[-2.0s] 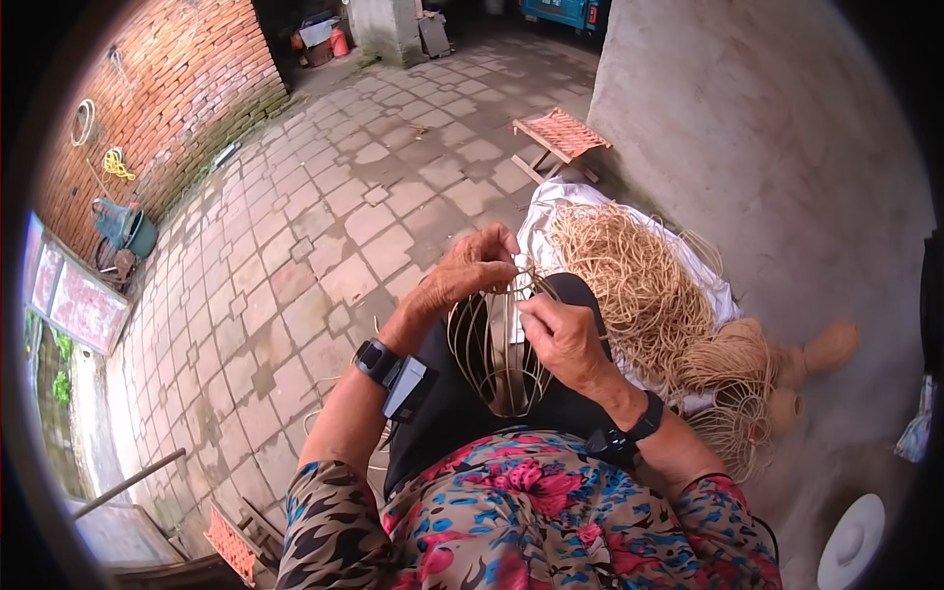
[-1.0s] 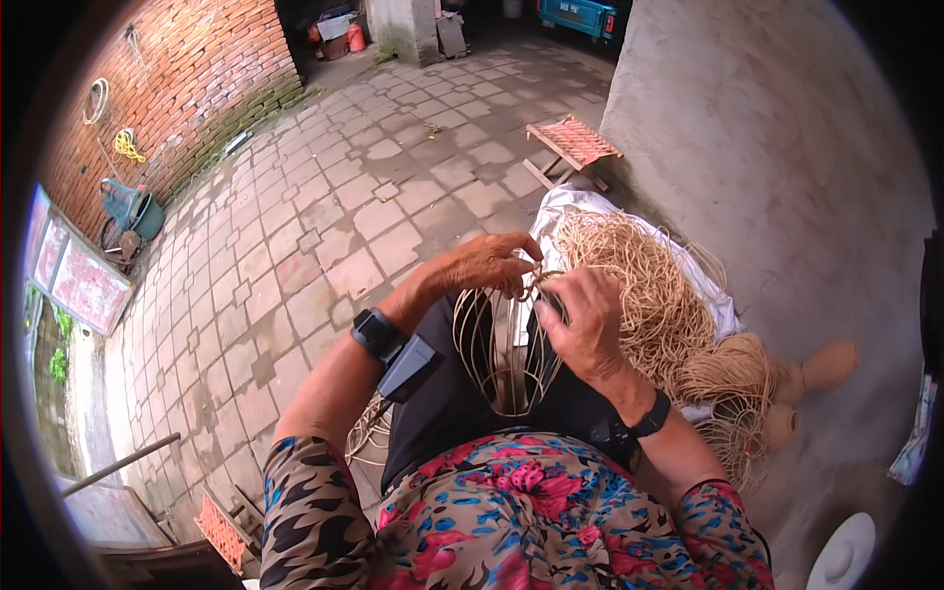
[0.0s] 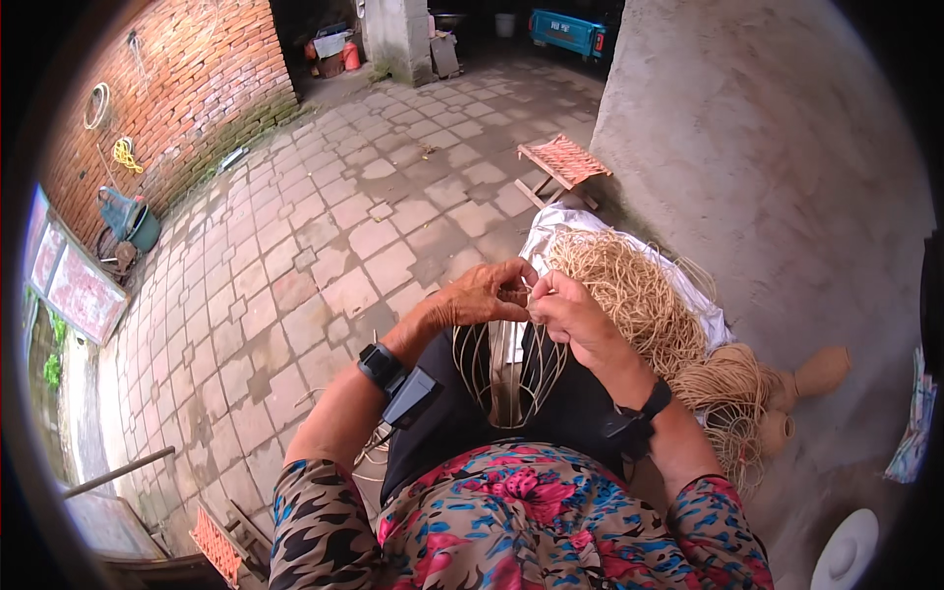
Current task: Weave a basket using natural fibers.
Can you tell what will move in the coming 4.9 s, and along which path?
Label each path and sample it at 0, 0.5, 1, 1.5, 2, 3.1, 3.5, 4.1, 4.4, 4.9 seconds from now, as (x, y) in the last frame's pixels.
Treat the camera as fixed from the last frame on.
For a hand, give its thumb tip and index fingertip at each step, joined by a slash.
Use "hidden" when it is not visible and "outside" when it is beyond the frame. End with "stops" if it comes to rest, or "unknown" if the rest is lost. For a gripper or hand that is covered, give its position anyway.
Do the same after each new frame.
tan weaving cord: (531, 298) (685, 302) (586, 286) (519, 282) (576, 289) (553, 309) (542, 293) stops
left hand: (524, 317)/(530, 293) (521, 298)/(520, 276) (512, 293)/(521, 259) (493, 274)/(506, 253) (520, 285)/(518, 293) (516, 293)/(504, 289) (513, 285)/(505, 281) (517, 288)/(505, 279) (529, 284)/(518, 289) (536, 291)/(524, 290)
right hand: (534, 305)/(539, 299) (834, 322)/(831, 316) (627, 294)/(632, 284) (525, 287)/(529, 280) (614, 293)/(637, 293) (577, 329)/(575, 324) (548, 296)/(554, 294) (541, 294)/(545, 291) (544, 313)/(550, 293) (529, 323)/(533, 317)

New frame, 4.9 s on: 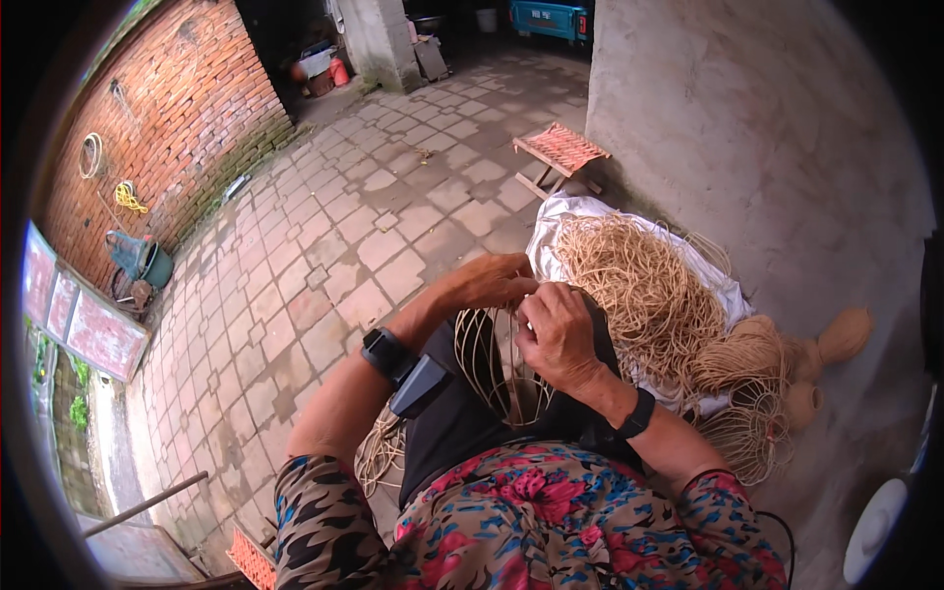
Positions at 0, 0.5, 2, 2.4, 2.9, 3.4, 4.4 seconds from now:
tan weaving cord: (531, 294) (558, 304) (544, 306) (531, 279) (534, 285) (529, 283) (519, 278)
left hand: (531, 288)/(521, 287) (518, 294)/(519, 285) (516, 281)/(526, 281) (515, 296)/(518, 276) (503, 281)/(506, 254) (496, 280)/(502, 272) (495, 285)/(502, 290)
right hand: (527, 321)/(529, 315) (534, 329)/(541, 326) (551, 333)/(557, 321) (540, 265)/(549, 267) (539, 275)/(541, 269) (516, 282)/(516, 270) (535, 284)/(528, 267)

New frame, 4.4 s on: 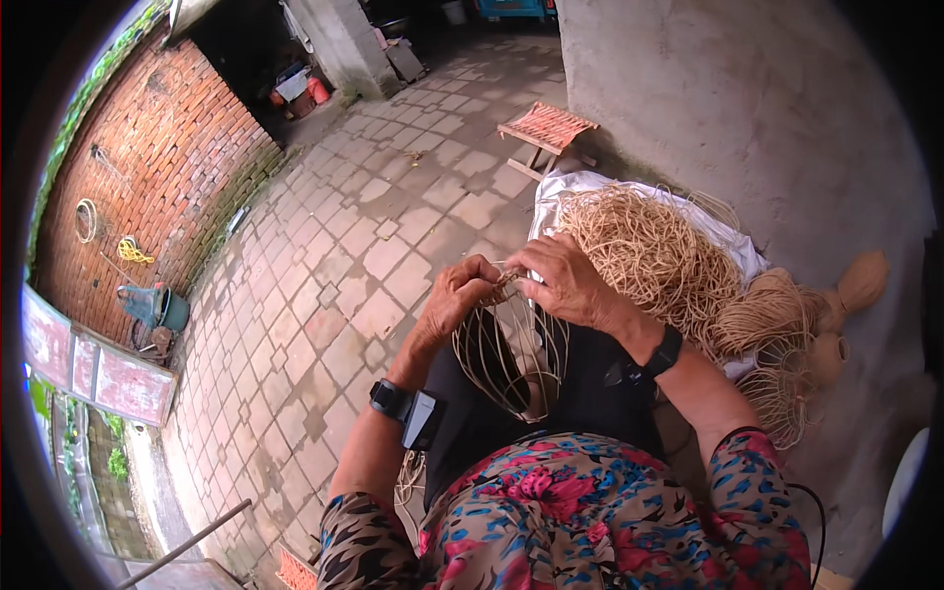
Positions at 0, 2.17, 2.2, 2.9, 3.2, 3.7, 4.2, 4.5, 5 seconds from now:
tan weaving cord: (506, 274) (544, 278) (540, 279) (554, 306) (543, 303) (532, 297) (542, 289) (541, 286) (562, 352)
left hand: (484, 285)/(494, 288) (508, 301)/(510, 300) (508, 302)/(510, 301) (513, 309)/(504, 305) (506, 303)/(502, 301) (520, 298)/(513, 298) (522, 296)/(514, 298) (521, 296)/(515, 296) (525, 335)/(521, 324)
right hand: (523, 278)/(514, 262) (580, 266)/(571, 243) (559, 283)/(551, 262) (579, 312)/(590, 311) (556, 308)/(563, 308) (540, 328)/(538, 314) (531, 329)/(536, 327) (529, 318)/(534, 311) (614, 401)/(599, 386)

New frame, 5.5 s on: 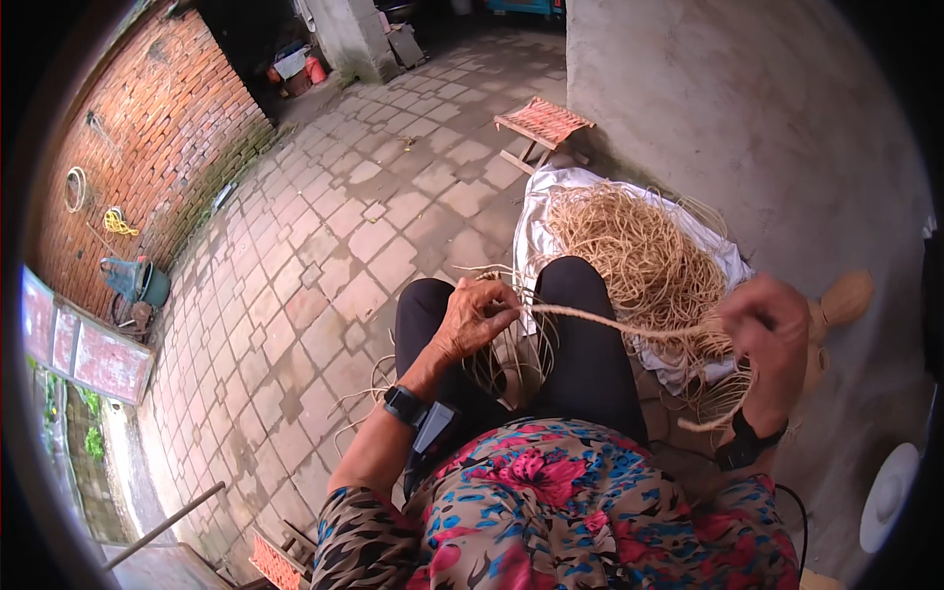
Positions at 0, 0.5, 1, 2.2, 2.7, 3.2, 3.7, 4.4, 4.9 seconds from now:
tan weaving cord: (634, 329) (525, 301) (515, 302) (524, 287) (564, 281) (577, 288) (519, 272) (530, 290) (529, 344)
left hand: (516, 316)/(511, 311) (504, 299)/(513, 280) (501, 293)/(501, 268) (357, 233)/(356, 217) (507, 310)/(498, 303) (506, 311)/(507, 290) (502, 324)/(510, 282) (514, 317)/(532, 298) (511, 312)/(510, 302)
right hand: (734, 330)/(731, 318) (539, 309)/(538, 299) (525, 300)/(534, 294) (542, 315)/(531, 320) (542, 314)/(538, 314) (542, 325)/(548, 323) (522, 314)/(524, 308) (521, 344)/(519, 334) (549, 385)/(550, 375)

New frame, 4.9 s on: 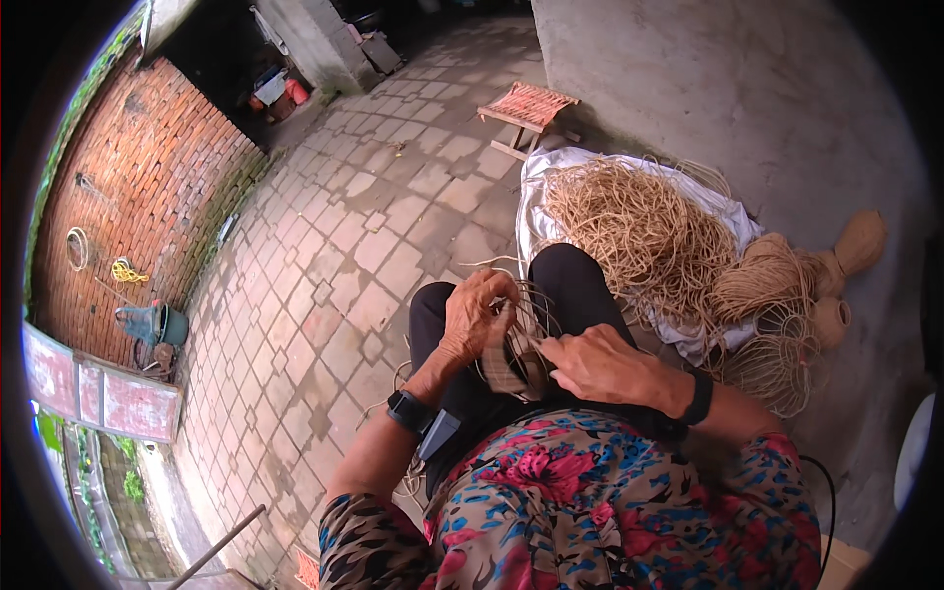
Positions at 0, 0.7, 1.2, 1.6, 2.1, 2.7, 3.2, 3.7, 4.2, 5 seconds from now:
tan weaving cord: (528, 336) (540, 352) (535, 334) (521, 300) (520, 298) (521, 287) (553, 313) (453, 245) (565, 279) (569, 290)
left hand: (509, 305)/(506, 295) (510, 306)/(514, 292) (505, 291)/(514, 282) (510, 312)/(510, 290) (503, 302)/(509, 275) (498, 290)/(502, 264) (490, 290)/(491, 265) (390, 168)/(402, 156) (470, 265)/(462, 258) (509, 298)/(512, 279)
right hand: (554, 375)/(554, 366) (573, 394)/(590, 378) (553, 348)/(555, 328) (532, 300)/(537, 302) (527, 305)/(532, 306) (533, 277)/(542, 267) (571, 277)/(573, 277) (520, 273)/(522, 269) (538, 304)/(530, 313) (535, 316)/(539, 313)

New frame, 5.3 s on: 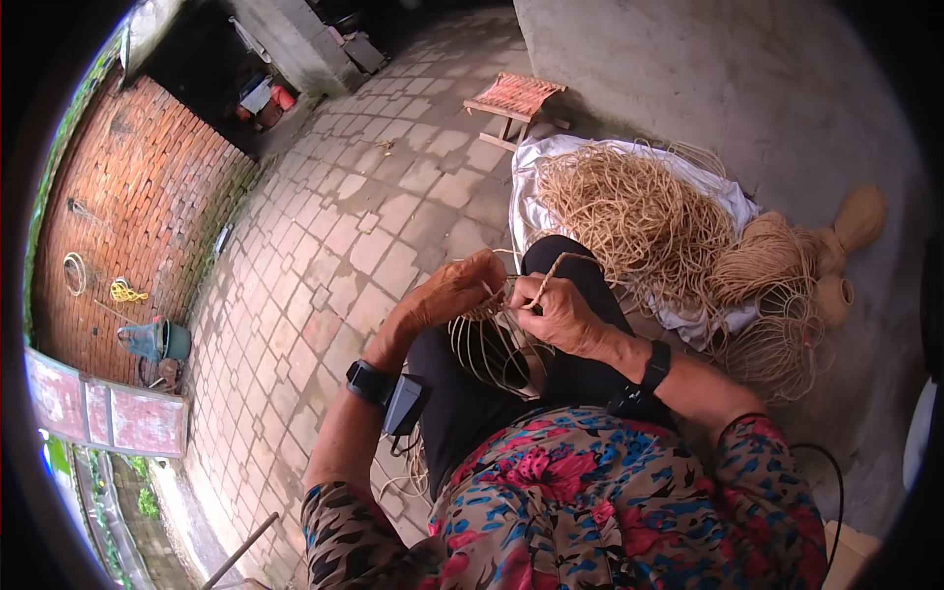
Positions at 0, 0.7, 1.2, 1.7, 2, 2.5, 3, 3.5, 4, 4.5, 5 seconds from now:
tan weaving cord: (547, 276) (556, 265) (500, 235) (477, 246) (456, 260) (427, 287) (543, 341) (526, 316) (505, 300) (502, 294) (515, 299)
left hand: (482, 291)/(495, 277) (473, 276)/(479, 253) (499, 288)/(507, 269) (503, 288)/(512, 293) (489, 298)/(488, 312) (500, 304)/(498, 295) (502, 314)/(506, 289) (499, 301)/(504, 274) (500, 305)/(497, 277) (502, 306)/(490, 292) (499, 302)/(500, 284)
right hand: (519, 310)/(518, 304) (528, 304)/(530, 299) (517, 303)/(521, 293) (515, 332)/(520, 315) (514, 322)/(519, 315) (520, 328)/(523, 322) (566, 368)/(573, 364) (539, 340)/(542, 313) (511, 297)/(513, 311) (508, 297)/(509, 312) (516, 305)/(521, 302)

